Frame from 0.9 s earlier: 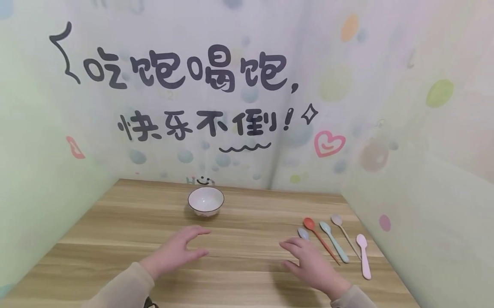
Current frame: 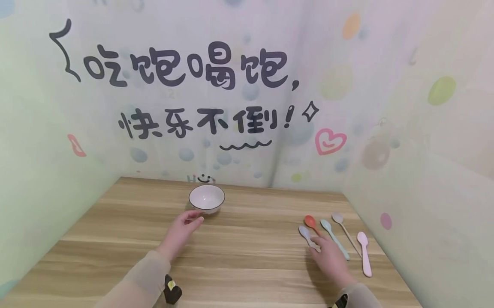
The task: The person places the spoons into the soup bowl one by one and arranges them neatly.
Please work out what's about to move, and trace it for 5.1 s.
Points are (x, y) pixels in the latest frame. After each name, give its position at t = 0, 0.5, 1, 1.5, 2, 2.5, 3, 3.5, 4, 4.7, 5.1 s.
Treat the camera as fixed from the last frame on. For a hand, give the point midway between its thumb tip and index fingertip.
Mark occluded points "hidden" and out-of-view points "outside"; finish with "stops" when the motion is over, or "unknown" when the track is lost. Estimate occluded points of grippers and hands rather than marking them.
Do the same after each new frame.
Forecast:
white bowl with dark rim: (207, 198) (207, 198) (207, 199) (207, 199) (212, 203) (220, 208) (228, 213) (236, 220) (243, 227) (243, 232) (243, 232)
left hand: (201, 215) (196, 207) (194, 203) (197, 201) (201, 205) (207, 209) (214, 214) (222, 219) (229, 225) stops

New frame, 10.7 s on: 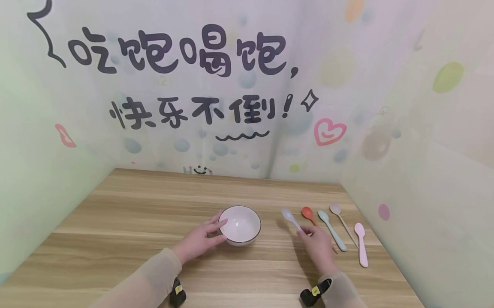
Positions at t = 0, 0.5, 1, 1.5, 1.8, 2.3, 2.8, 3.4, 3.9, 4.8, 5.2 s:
lavender-blue plastic spoon: (299, 227) (286, 220) (273, 222) (265, 223) (261, 224) (257, 224) (254, 223) (252, 224) (249, 221) (245, 218) (244, 216)
right hand: (297, 229) (284, 223) (272, 226) (266, 226) (263, 227) (258, 227) (254, 227) (252, 227) (252, 223) (247, 222) (244, 220)

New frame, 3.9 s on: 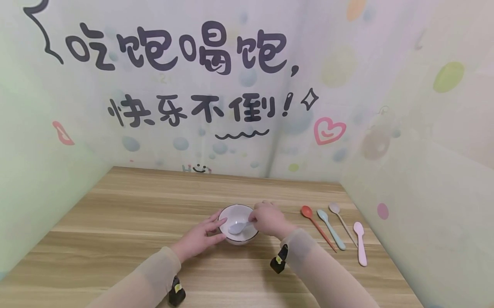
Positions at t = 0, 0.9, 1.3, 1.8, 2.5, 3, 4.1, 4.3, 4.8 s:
right hand: (251, 222) (247, 221) (243, 219) (247, 216) (275, 211) (289, 213) (310, 219) (314, 221) (319, 226)

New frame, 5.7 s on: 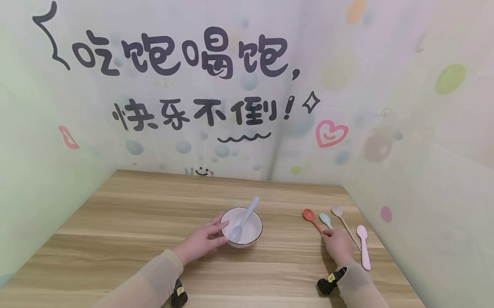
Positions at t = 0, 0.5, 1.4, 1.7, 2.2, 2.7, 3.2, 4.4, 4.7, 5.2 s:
orange-red spoon: (321, 231) (320, 232) (306, 233) (299, 235) (293, 238) (293, 238) (294, 236) (292, 223) (287, 222) (274, 222)
right hand: (322, 234) (320, 235) (307, 237) (301, 239) (295, 242) (295, 242) (296, 240) (296, 227) (290, 226) (278, 225)

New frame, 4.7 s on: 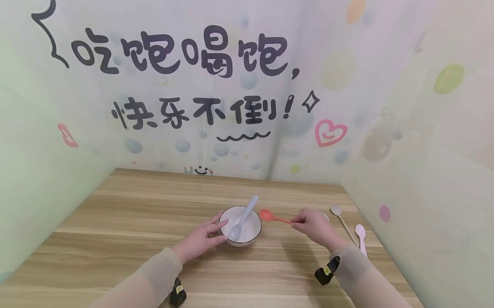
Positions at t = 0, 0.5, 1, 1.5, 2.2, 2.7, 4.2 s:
orange-red spoon: (286, 221) (273, 221) (262, 221) (256, 225) (255, 226) (253, 224) (249, 217)
right hand: (289, 225) (277, 224) (267, 223) (261, 225) (259, 225) (259, 222) (258, 214)

